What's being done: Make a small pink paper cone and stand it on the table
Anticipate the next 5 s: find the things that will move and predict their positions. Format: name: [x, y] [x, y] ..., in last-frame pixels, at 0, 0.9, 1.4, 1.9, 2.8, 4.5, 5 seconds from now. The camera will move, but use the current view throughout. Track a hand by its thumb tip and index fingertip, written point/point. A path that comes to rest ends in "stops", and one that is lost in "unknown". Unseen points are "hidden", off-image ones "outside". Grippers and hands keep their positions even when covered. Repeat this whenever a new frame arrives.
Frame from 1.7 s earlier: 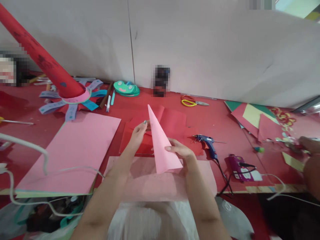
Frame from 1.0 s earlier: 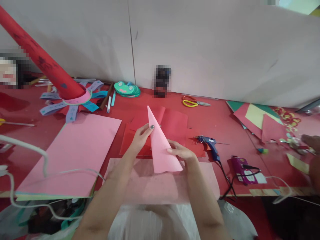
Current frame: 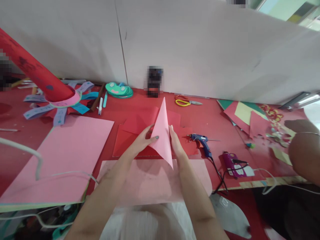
pink paper cone: [162, 133] [152, 129] [152, 129] [153, 130] [161, 141] [152, 166] [156, 143]
blue hot glue gun: [202, 141] [202, 141] [201, 138] [211, 132] stops
left hand: [158, 136]/[155, 124] [151, 128]/[151, 125] [152, 129]/[152, 125] [152, 129]/[151, 125] [159, 137]/[161, 132] [162, 147]/[165, 142] unknown

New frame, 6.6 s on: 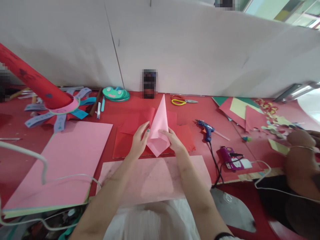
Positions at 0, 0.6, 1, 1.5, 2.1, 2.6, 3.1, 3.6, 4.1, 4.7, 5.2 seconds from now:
pink paper cone: [159, 129] [155, 131] [156, 132] [155, 132] [150, 131] [154, 138] [154, 133] [154, 135] [155, 126] [155, 134] [154, 135]
left hand: [149, 130]/[150, 122] [152, 130]/[150, 125] [152, 132]/[148, 124] [152, 134]/[149, 124] [146, 127]/[145, 127] [130, 120]/[134, 119] [121, 126]/[116, 123] [152, 141]/[148, 129] [151, 142]/[151, 130] [150, 138]/[150, 129] [152, 140]/[152, 130]
right hand: [159, 130]/[159, 127] [157, 133]/[154, 125] [159, 133]/[158, 123] [159, 134]/[157, 124] [158, 134]/[156, 124] [161, 136]/[157, 129] [162, 127]/[161, 122] [161, 128]/[158, 122] [164, 124]/[163, 122] [165, 123]/[165, 116] [161, 137]/[158, 131]

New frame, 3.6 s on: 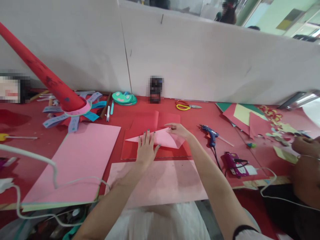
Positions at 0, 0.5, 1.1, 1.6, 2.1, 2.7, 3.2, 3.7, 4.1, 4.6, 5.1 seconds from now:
pink paper cone: [160, 138] [161, 129] [161, 137] stops
scissors with red and yellow handles: [188, 106] [188, 106] [188, 106] [188, 106] [188, 106] [188, 106] [187, 108] [187, 111] [186, 116] [181, 126] [176, 129]
left hand: [159, 143]/[155, 132] [158, 145]/[159, 133] [156, 141]/[156, 132] [159, 143]/[158, 133] [163, 138]/[163, 136] [162, 138]/[163, 137] [162, 138]/[163, 137] [162, 138]/[163, 136] [163, 138]/[163, 135] [164, 139]/[165, 136] [165, 141]/[164, 130]
right hand: [167, 131]/[164, 125] [170, 128]/[168, 126] [171, 127]/[171, 120] [167, 140]/[164, 135] [174, 131]/[171, 128] [178, 108]/[176, 103] [178, 107]/[178, 110] [183, 111]/[190, 108] [181, 119]/[186, 113] [177, 132]/[180, 125] [173, 134]/[174, 126]

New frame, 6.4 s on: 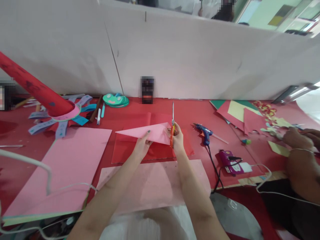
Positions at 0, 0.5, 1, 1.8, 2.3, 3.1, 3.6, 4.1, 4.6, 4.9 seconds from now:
pink paper cone: [150, 133] [142, 111] [146, 115] [160, 125] [159, 123] [158, 124] [140, 111] [118, 105] [115, 102] [128, 106]
scissors with red and yellow handles: [173, 125] [172, 126] [179, 127] [183, 128] [181, 127] [182, 127] [174, 128] [158, 126] [147, 136] [151, 134]
left hand: [150, 131]/[148, 129] [136, 109]/[135, 108] [145, 112]/[142, 108] [161, 121]/[161, 117] [159, 120]/[159, 119] [164, 123]/[162, 120] [138, 110]/[136, 109] [115, 104]/[114, 102] [108, 102]/[109, 99] [124, 105]/[122, 102]
right hand: [165, 130]/[171, 123] [167, 128]/[170, 124] [170, 128]/[177, 125] [174, 127]/[183, 123] [171, 129]/[180, 124] [172, 128]/[181, 124] [167, 129]/[172, 122] [154, 128]/[152, 124] [140, 143]/[143, 133] [143, 139]/[145, 131]

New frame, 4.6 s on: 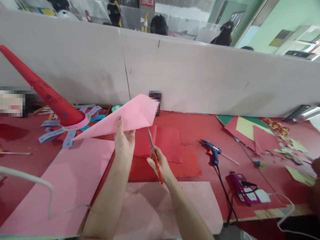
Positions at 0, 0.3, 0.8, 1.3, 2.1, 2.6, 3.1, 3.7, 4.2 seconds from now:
pink paper cone: [126, 117] [138, 121] [141, 123] [136, 120] [131, 119] [131, 119] [159, 134] [161, 135] [136, 123]
scissors with red and yellow handles: [154, 152] [158, 150] [159, 149] [157, 151] [155, 152] [169, 146] [190, 142] [189, 143] [175, 145]
left hand: [120, 117]/[121, 114] [134, 120]/[133, 117] [138, 121]/[136, 119] [131, 120]/[130, 117] [126, 119]/[123, 114] [129, 118]/[124, 112] [167, 136]/[164, 126] [167, 135]/[164, 129] [133, 119]/[132, 116]
right hand: [147, 159]/[149, 148] [150, 155]/[152, 145] [153, 152]/[153, 146] [150, 155]/[152, 147] [148, 158]/[151, 148] [160, 148]/[163, 142] [179, 141]/[182, 140] [177, 142]/[182, 142] [167, 145]/[169, 139]

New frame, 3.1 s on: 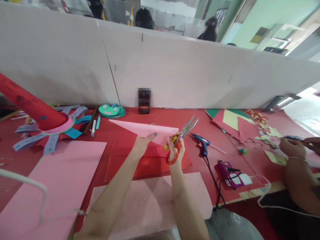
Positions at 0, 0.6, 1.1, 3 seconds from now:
pink paper cone: [149, 132] [151, 132] [124, 122] [129, 124]
scissors with red and yellow handles: [179, 137] [179, 138] [165, 142] [150, 150]
left hand: [156, 133]/[154, 123] [156, 132]/[154, 126] [120, 118]/[120, 115] [122, 122]/[125, 119]
right hand: [169, 137]/[173, 136] [167, 138]/[172, 138] [157, 142]/[160, 136] [144, 150]/[144, 147]

